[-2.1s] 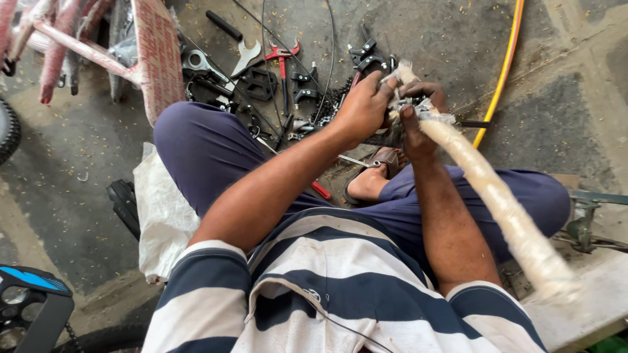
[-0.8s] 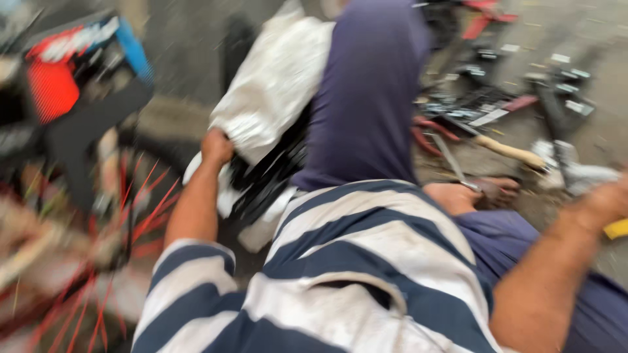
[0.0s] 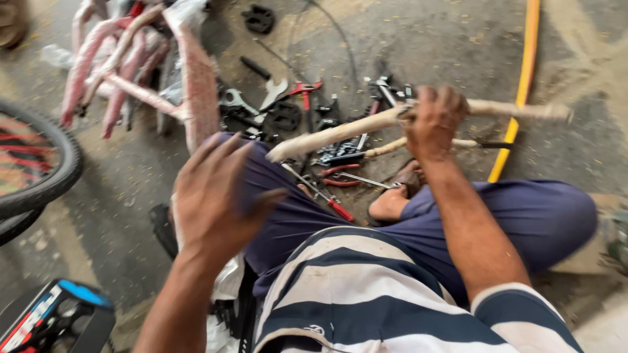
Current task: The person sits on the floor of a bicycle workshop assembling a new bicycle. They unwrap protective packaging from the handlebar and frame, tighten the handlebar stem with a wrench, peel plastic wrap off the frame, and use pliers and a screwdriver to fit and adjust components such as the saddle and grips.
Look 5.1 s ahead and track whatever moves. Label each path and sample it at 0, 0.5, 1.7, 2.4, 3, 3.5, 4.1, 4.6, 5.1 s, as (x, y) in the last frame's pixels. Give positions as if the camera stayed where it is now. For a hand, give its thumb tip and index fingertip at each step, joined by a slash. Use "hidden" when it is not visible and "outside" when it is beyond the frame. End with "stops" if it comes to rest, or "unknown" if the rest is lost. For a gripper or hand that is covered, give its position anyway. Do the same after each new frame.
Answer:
paper-wrapped handlebar with stem: (417, 112) (431, 115) (449, 153) (406, 100) (429, 92) (409, 105) (465, 94) (397, 76) (435, 94)
left hand: (262, 197)/(232, 162) (318, 172)/(293, 166) (397, 121)/(385, 123) (397, 135)/(395, 117) (382, 63)/(391, 43) outside outside (383, 128)/(375, 104) (390, 133)/(391, 104)
right hand: (407, 102)/(420, 94) (483, 162)/(500, 128) (469, 153)/(444, 136) (468, 151)/(498, 140) (470, 136)/(480, 55) (438, 132)/(487, 65) (573, 99)/(589, 25) (398, 102)/(396, 106) (495, 97)/(460, 108)

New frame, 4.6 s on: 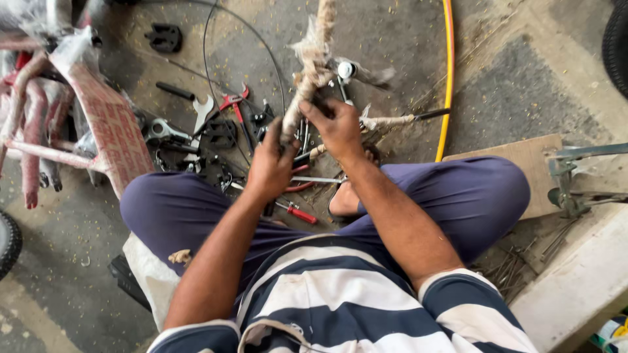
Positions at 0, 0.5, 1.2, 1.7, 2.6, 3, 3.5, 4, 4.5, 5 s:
paper-wrapped handlebar with stem: (312, 74) (356, 81) (382, 97) (399, 96) (370, 109) (380, 109) stops
white woven sack: (147, 275) (147, 275) (147, 275) (147, 275) (158, 274) (168, 271) (160, 267) (164, 269) (160, 255) (160, 255)
slim silver spanner: (319, 179) (319, 179) (319, 179) (319, 179) (319, 179) (307, 180) (304, 203) (310, 209) stops
black rubber handlebar grip: (175, 90) (175, 90) (175, 90) (175, 90) (175, 90) (175, 90) (175, 90) (175, 90) (173, 90) (166, 102)
left hand: (297, 142)/(283, 117) (306, 144)/(298, 115) (296, 156)/(300, 120) (305, 147)/(297, 112) (186, 309)/(176, 311) (190, 305)/(194, 306) (180, 295)/(178, 289) (178, 301)/(176, 306) (165, 85)/(166, 69) (158, 93)/(146, 87)
right hand: (307, 109)/(310, 111) (404, 80)/(376, 97) (373, 92)/(368, 76) (405, 64)/(396, 63) (349, 101)/(360, 89) (309, 197)/(306, 183) (290, 196)/(293, 184) (250, 129)/(234, 121) (248, 132)/(237, 130) (239, 130)/(226, 128)

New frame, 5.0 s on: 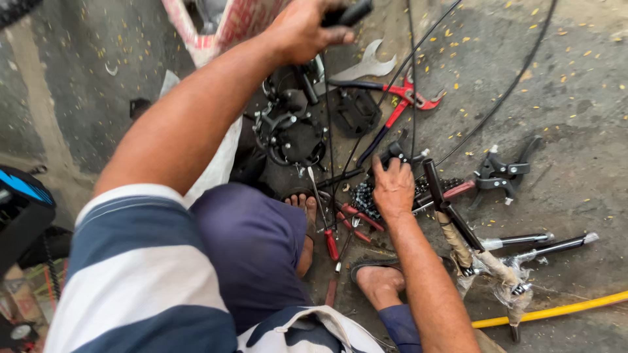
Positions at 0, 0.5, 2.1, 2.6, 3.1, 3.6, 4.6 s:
white woven sack: (214, 162) (214, 162) (214, 162) (214, 162) (214, 162) (191, 157) (140, 208)
black rubber handlebar grip: (345, 15) (272, 127) hidden hidden (353, 206) stops
black brake lever: (395, 157) (408, 191) outside (406, 244) (407, 237) stops
left hand: (354, 38)/(349, 5) (256, 182)/(246, 159) unknown
right hand: (380, 168)/(371, 146) (375, 220)/(374, 207) outside (360, 294)/(380, 278) (345, 291)/(361, 270) (342, 295)/(355, 277) (320, 310)/(333, 290)

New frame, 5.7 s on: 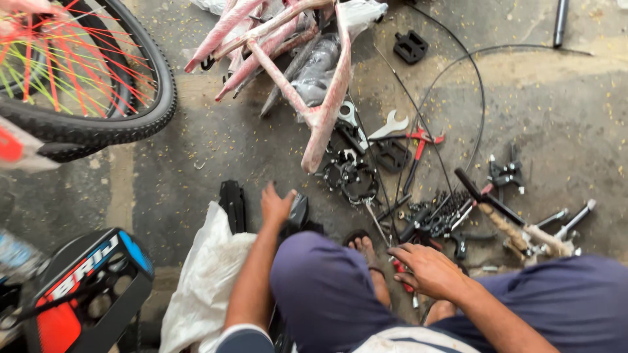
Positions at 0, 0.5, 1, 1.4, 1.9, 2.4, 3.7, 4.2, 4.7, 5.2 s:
bubble-wrap parts bag: hidden hidden hidden hidden outside outside (418, 73) stops
small plastic packet of parts: hidden hidden hidden hidden outside outside outside outside (379, 177) (379, 177)
left hand: (298, 188)/(269, 173) (293, 127)/(240, 124) (294, 125)/(239, 119) (292, 124)/(238, 120) (288, 121)/(234, 118) (288, 116)/(233, 113) (292, 118)/(236, 114) (292, 120)/(237, 117) (295, 122)/(240, 118) (292, 116)/(236, 113)
right hand: (394, 276)/(388, 248) (312, 87)/(302, 67) (302, 87)/(302, 65) (283, 58)/(299, 57) (297, 75)/(313, 70) outside outside outside (383, 86)/(396, 74) outside

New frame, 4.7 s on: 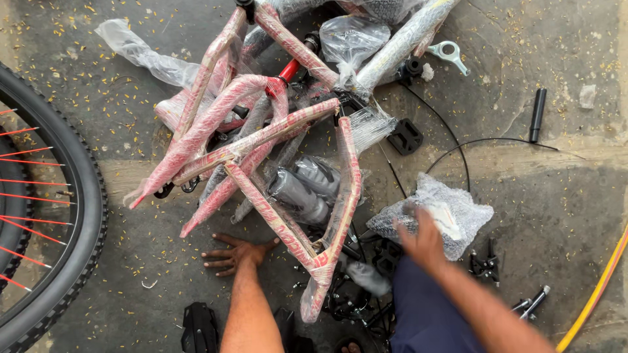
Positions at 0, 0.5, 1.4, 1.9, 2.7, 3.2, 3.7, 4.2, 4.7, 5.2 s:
plastic-bagged chainring and crank: (353, 41) (342, 34) (410, 227) outside stops
wrapped bicycle frame with rear carrier: (343, 103) (343, 103) (343, 103) (345, 103) (402, 89) (437, 100) (419, 103) stops
red fork in printed wrapping: (221, 132) (221, 132) (221, 132) (221, 132) (280, 164) (365, 175) (370, 164) stops
grey fork in clear plastic: (299, 188) (299, 188) (299, 188) (299, 188) (351, 186) hidden hidden hidden hidden hidden
plastic-wrapped kickstand: hidden hidden hidden hidden (234, 144) (234, 144) (224, 151) (261, 165) (224, 228) (224, 228)
right hand: (393, 222)/(406, 205) (326, 75)/(334, 59) (464, 246)/(452, 242) (356, 193)/(359, 183) (445, 198)/(441, 177) (478, 178)/(486, 157) (226, 157)/(210, 140) (231, 220)/(226, 213) (231, 143)/(233, 124) (244, 149)/(259, 134)

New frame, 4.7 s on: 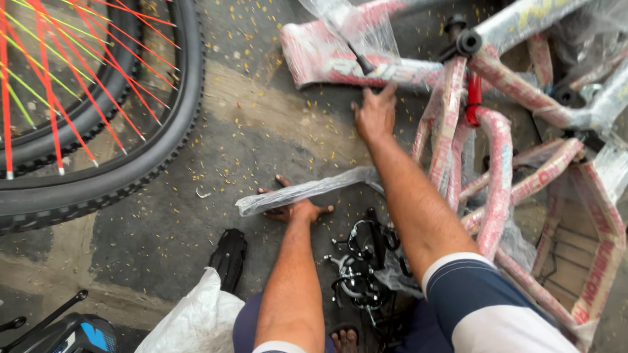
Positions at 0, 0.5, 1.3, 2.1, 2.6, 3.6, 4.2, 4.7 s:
packaged pair of black grips: hidden (373, 107) (415, 332) outside outside outside outside outside
clear plastic grip wrapper: hidden hidden (430, 343) outside outside outside outside outside
left hand: (334, 207)/(271, 171) (335, 208)/(269, 173) (340, 252)/(304, 209) outside outside outside outside outside
right hand: (350, 97)/(362, 78) (360, 108)/(379, 100) outside/(419, 334) outside outside outside outside outside

